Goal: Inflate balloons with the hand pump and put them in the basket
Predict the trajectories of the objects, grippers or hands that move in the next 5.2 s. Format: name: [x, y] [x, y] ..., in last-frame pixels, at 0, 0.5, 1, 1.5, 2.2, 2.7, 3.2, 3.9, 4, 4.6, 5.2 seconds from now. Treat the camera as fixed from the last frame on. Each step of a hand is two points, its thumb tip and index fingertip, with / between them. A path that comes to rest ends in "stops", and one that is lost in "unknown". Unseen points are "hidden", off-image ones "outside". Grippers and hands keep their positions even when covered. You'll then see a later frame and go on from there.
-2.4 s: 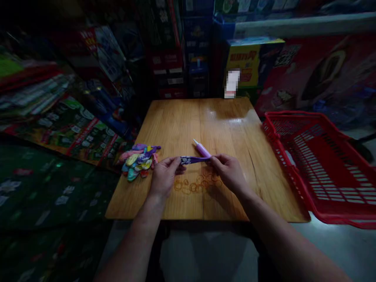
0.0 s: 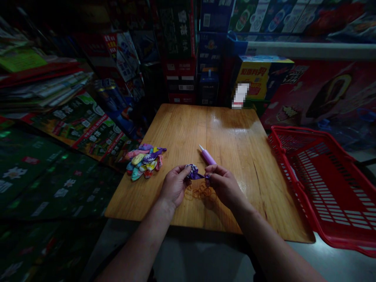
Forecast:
purple balloon with white flowers: [194, 173] [194, 171] [189, 172] [183, 163] [177, 161] [181, 162] [182, 163] [183, 162] [184, 162] [180, 161] [180, 162]
lilac hand pump: [208, 157] [208, 157] [208, 157] [210, 160] [208, 171] stops
left hand: [193, 167]/[190, 167] [194, 169]/[185, 164] [196, 169]/[195, 171] [186, 164]/[184, 162] [182, 162]/[179, 159] [188, 164]/[184, 161] [189, 165]/[185, 163] [190, 165]/[187, 163] [191, 166]/[188, 164] [190, 169]/[186, 162] [190, 171]/[189, 164]
right hand: [208, 176]/[208, 171] [208, 173]/[209, 171] [204, 177]/[202, 175] [217, 168]/[218, 168] [222, 179]/[220, 175] [221, 179]/[219, 176] [218, 179]/[216, 174] stops

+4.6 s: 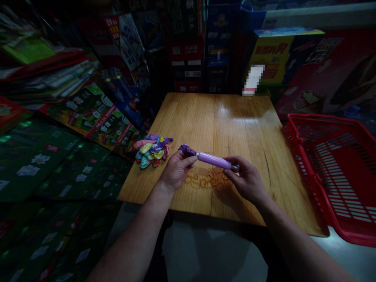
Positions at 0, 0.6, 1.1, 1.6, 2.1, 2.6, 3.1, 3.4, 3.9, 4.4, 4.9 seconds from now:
purple balloon with white flowers: [186, 150] [186, 151] [185, 151] [178, 148] [176, 152] [166, 147] [161, 146] [169, 148] [153, 145] [154, 146] [157, 147]
lilac hand pump: [214, 161] [214, 161] [213, 161] [203, 154] [210, 155] [208, 154] [204, 150] [211, 157] [196, 149] [197, 150] [200, 150]
left hand: [197, 158]/[192, 151] [197, 159]/[196, 153] [197, 160]/[194, 154] [185, 151]/[184, 148] [194, 157]/[193, 148] [189, 152]/[190, 147] [187, 152]/[186, 144] [193, 155]/[194, 149] [179, 147]/[180, 142] [179, 147]/[182, 142] [182, 148]/[185, 144]
right hand: [226, 170]/[225, 163] [225, 170]/[224, 162] [225, 171]/[223, 164] [233, 162]/[229, 160] [234, 163]/[230, 160] [241, 158]/[237, 158] [252, 155]/[250, 152] [235, 162]/[232, 159] [247, 156]/[246, 152] stops

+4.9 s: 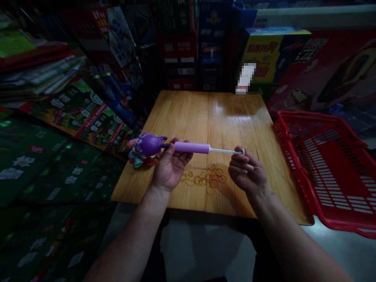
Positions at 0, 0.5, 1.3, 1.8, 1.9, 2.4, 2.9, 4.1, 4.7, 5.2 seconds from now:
purple balloon with white flowers: [149, 145] [160, 148] [144, 147] [150, 148] [147, 147] [156, 150] [155, 150] [156, 150] [151, 149] [149, 150]
lilac hand pump: [192, 147] [202, 155] [190, 148] [193, 149] [193, 148] [199, 153] [200, 154] [200, 155] [198, 152] [197, 151]
left hand: [174, 145]/[178, 141] [185, 151]/[189, 146] [172, 146]/[177, 142] [175, 146]/[180, 142] [174, 147]/[178, 141] [180, 148]/[185, 144] [181, 151]/[186, 147] [181, 150]/[185, 146] [178, 149]/[183, 145] [178, 148]/[183, 144]
right hand: [240, 152]/[239, 150] [224, 160]/[223, 156] [238, 153]/[238, 150] [237, 152]/[237, 149] [238, 153]/[239, 149] [231, 154]/[230, 152] [228, 159]/[227, 156] [228, 157]/[227, 154] [234, 155]/[234, 152] [237, 155]/[236, 152]

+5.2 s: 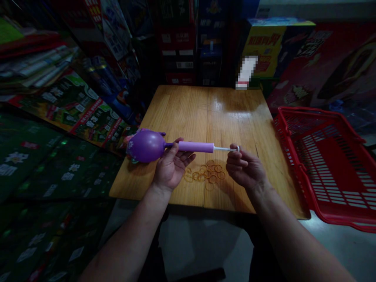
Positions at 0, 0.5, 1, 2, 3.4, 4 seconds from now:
purple balloon with white flowers: [146, 146] [155, 147] [155, 147] [149, 149] [151, 143] [151, 145]
lilac hand pump: [196, 146] [202, 152] stops
left hand: [176, 144]/[181, 140] [185, 149]/[189, 144] [182, 149]/[187, 144] [179, 149]/[184, 143] [182, 146]/[186, 143] [184, 148]/[188, 145]
right hand: [236, 150]/[236, 148] [225, 154]/[224, 151] [222, 156]/[221, 152] [226, 154]/[226, 151] [225, 155]/[223, 152] [224, 155]/[223, 152]

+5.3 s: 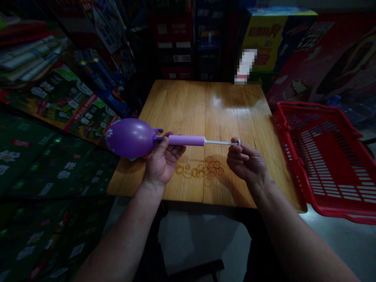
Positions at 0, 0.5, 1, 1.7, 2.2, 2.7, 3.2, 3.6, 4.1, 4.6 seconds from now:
purple balloon with white flowers: [130, 138] [149, 142] [148, 142] [150, 139] [149, 139] [152, 139] [127, 142] [139, 137] [140, 137] [147, 138]
lilac hand pump: [186, 140] [200, 148] [197, 149] [199, 148] [200, 148] [202, 151] [215, 142] [223, 139] [219, 141] [213, 145]
left hand: [168, 138]/[172, 134] [183, 145]/[186, 142] [179, 145]/[182, 141] [181, 145]/[184, 141] [183, 145]/[186, 141] [187, 147]/[189, 143] [165, 137]/[167, 136] [173, 141]/[175, 140] [174, 142]/[177, 142] [180, 144]/[183, 144]
right hand: [234, 145]/[235, 142] [222, 151]/[221, 147] [225, 150]/[224, 147] [225, 150]/[223, 147] [222, 150]/[219, 147] [214, 151]/[216, 155] [225, 146]/[228, 150] [227, 150]/[231, 148] [223, 154]/[228, 144] [226, 146]/[229, 142]

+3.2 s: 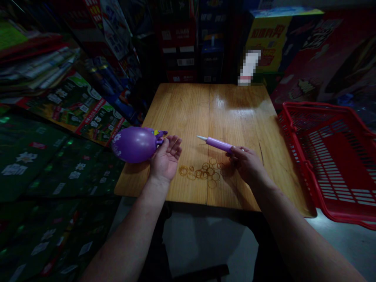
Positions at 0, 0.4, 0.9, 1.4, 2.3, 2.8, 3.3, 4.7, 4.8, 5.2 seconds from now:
purple balloon with white flowers: [135, 145] [146, 140] [147, 140] [153, 140] [174, 147] [180, 163] [178, 189] outside hidden hidden
lilac hand pump: [219, 144] [227, 141] [223, 143] [217, 147] stops
left hand: [169, 139]/[172, 138] [178, 143]/[180, 142] [179, 144]/[181, 144] [185, 146]/[187, 146] [206, 158]/[209, 155] [208, 163]/[210, 156] [216, 206]/[217, 193] unknown
right hand: [230, 148]/[232, 152] [231, 152]/[235, 150] [227, 156]/[232, 146] [230, 148]/[233, 144] [211, 158]/[204, 163] [210, 162]/[209, 167] [219, 204]/[215, 204] outside outside unknown

